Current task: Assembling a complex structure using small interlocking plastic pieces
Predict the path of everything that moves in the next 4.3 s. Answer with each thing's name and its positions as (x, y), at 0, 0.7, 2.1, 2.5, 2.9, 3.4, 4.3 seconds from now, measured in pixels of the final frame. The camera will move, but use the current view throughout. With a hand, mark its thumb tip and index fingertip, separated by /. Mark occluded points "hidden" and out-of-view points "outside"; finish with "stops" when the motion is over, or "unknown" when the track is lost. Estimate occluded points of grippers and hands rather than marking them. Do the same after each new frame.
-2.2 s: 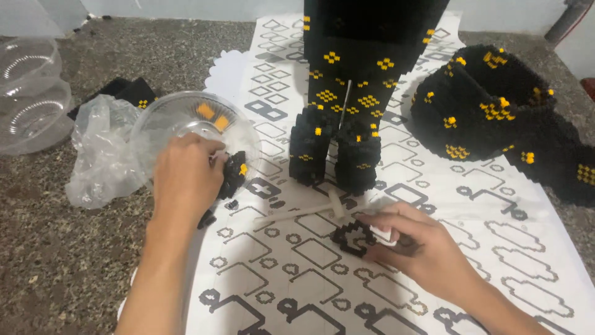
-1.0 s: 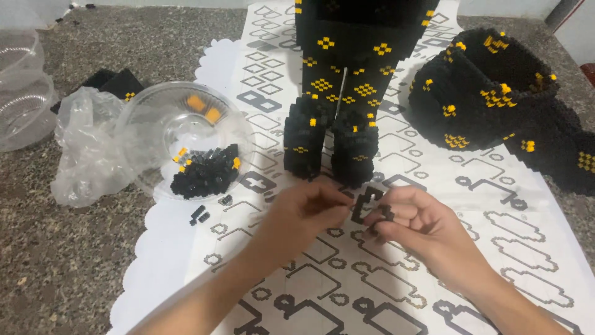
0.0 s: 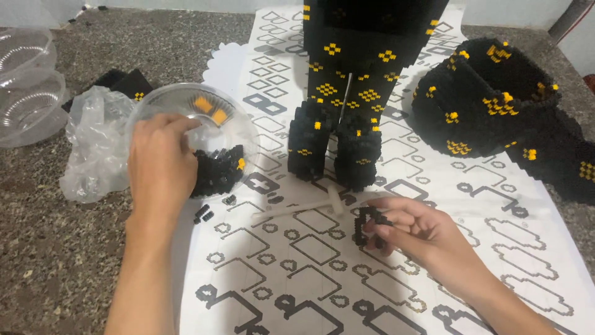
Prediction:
black brick ring assembly: (370, 227) (371, 228) (379, 222) (382, 223) (384, 222) (396, 228) (385, 230)
tiny black brick: (229, 200) (229, 200) hidden hidden (317, 210) (366, 220) (370, 221)
left hand: (177, 144)/(197, 122) (190, 164)/(225, 154) (214, 219)/(223, 215) (210, 226)/(221, 211) (321, 219)/(330, 202) (362, 222)/(365, 217) (364, 226)/(370, 218)
right hand: (380, 230)/(367, 209) (381, 230)/(367, 208) (389, 220)/(377, 199) (390, 217)/(378, 205) (389, 218)/(373, 193) (393, 224)/(386, 206) (385, 225)/(376, 208)

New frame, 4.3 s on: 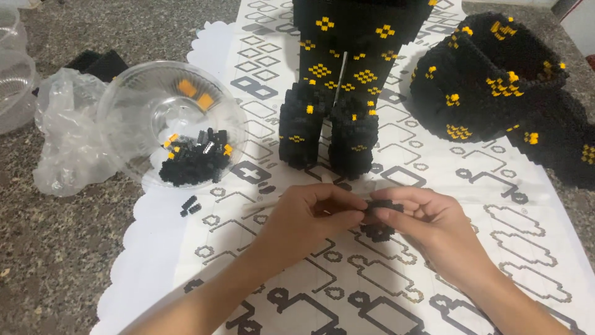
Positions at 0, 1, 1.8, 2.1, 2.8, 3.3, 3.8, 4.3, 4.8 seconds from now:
right hand: (381, 215)/(372, 196) (382, 214)/(380, 210) (382, 215)/(377, 211) (382, 218)/(378, 210) (382, 218)/(374, 212) (380, 222)/(376, 214) (380, 223)/(374, 215) (378, 223)/(373, 218) (378, 220)/(369, 208)

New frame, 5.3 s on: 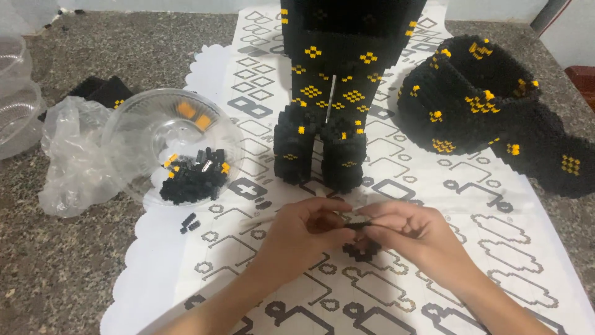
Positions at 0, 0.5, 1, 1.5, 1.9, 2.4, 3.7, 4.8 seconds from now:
black brick ring assembly: (361, 242) (362, 241) (362, 242) (360, 245) (356, 252) (355, 250) (349, 243) (350, 250)
small white plastic mallet: (256, 221) (305, 206) (360, 241) (360, 254) (350, 244) (345, 236) (341, 225) (359, 229)
left hand: (352, 233)/(352, 211) (307, 216)/(309, 207) (351, 243)/(358, 239) (350, 257)/(348, 263) (343, 247)/(351, 244) (339, 238)/(343, 238) (339, 228)/(342, 226) (351, 236)/(351, 234)
right hand: (369, 232)/(356, 219) (367, 259)/(354, 225) (373, 258)/(355, 222) (376, 262)/(349, 228) (371, 260)/(347, 219) (374, 261)/(353, 219) (358, 271)/(351, 201) (358, 266)/(356, 194)

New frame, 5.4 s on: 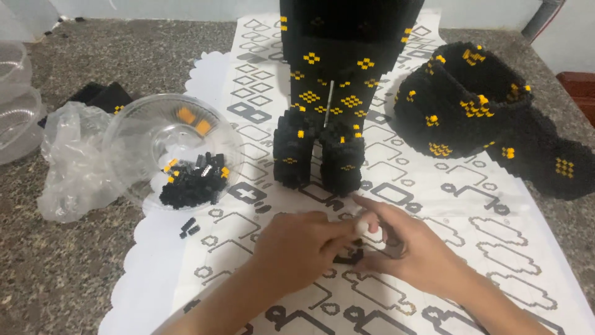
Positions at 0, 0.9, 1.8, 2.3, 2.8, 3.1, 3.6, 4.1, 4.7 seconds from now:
black brick ring assembly: (350, 253) (346, 241) (349, 239) (353, 229) (353, 240) (352, 250) (355, 259) (358, 258) (360, 259)
small white plastic mallet: (359, 228) (265, 226) stops
left hand: (347, 236)/(363, 224) (151, 175)/(164, 161) (163, 177)/(178, 161) (181, 150)/(193, 140) (326, 207)/(338, 202) (343, 228)/(351, 219) (357, 242)/(362, 235) (360, 242)/(363, 235) (362, 243)/(363, 234)
right hand: (358, 267)/(352, 197) (357, 265)/(346, 224) (359, 262)/(348, 222) (367, 248)/(358, 209) (370, 257)/(361, 241) (369, 258)/(347, 231) (368, 253)/(369, 251) (371, 251)/(352, 209) (373, 250)/(353, 212)

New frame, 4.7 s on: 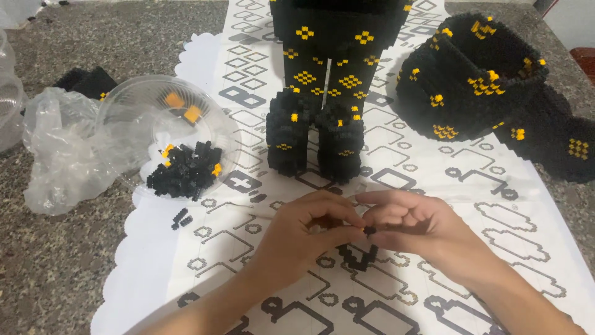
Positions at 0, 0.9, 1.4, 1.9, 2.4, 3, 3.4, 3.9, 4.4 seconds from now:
small white plastic mallet: (260, 216) (260, 216) (260, 216) (260, 216) (260, 216) (260, 216) (260, 216) (283, 220) (305, 224)
left hand: (360, 233)/(362, 223) (356, 226)/(358, 223) (357, 229)/(355, 224) (354, 229)/(352, 229) (355, 237)/(363, 218) (361, 239)/(361, 220) (368, 244)/(361, 222) (348, 226)/(347, 218) (290, 222)/(296, 208)
right hand: (373, 239)/(352, 200) (374, 236)/(357, 197) (379, 236)/(366, 199) (377, 236)/(365, 197) (377, 235)/(365, 196) (380, 232)/(369, 195) (378, 231)/(367, 197) (370, 235)/(362, 203) (361, 255)/(351, 218)

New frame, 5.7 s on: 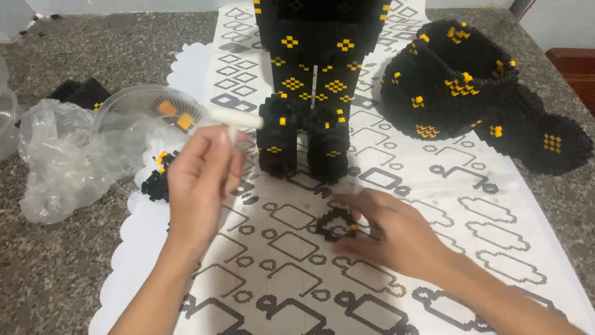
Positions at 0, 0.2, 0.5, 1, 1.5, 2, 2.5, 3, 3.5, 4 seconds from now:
small white plastic mallet: (233, 127) (224, 125) (319, 186) (346, 203) (348, 214) (330, 189) (316, 197) (303, 214) (315, 214) (298, 192)
tiny yellow brick: (352, 227) (345, 221) (341, 224) (339, 224) (339, 223) (339, 222) (341, 224) (341, 223) (340, 224) (348, 222)
left hand: (225, 137)/(246, 140) (221, 137)/(240, 140) (309, 186)/(318, 186) (327, 212)/(332, 215) (332, 226)/(342, 215) (319, 202)/(321, 198) (301, 207)/(311, 201) (294, 224)/(301, 221) (300, 223)/(308, 219) (282, 198)/(297, 192)
right hand: (337, 249)/(333, 200) (330, 241)/(331, 196) (337, 241)/(334, 196) (342, 240)/(357, 217) (343, 238)/(332, 193) (340, 238)/(344, 215) (343, 239)/(332, 192) (341, 239)/(333, 192) (340, 240)/(332, 195) (344, 235)/(332, 203)

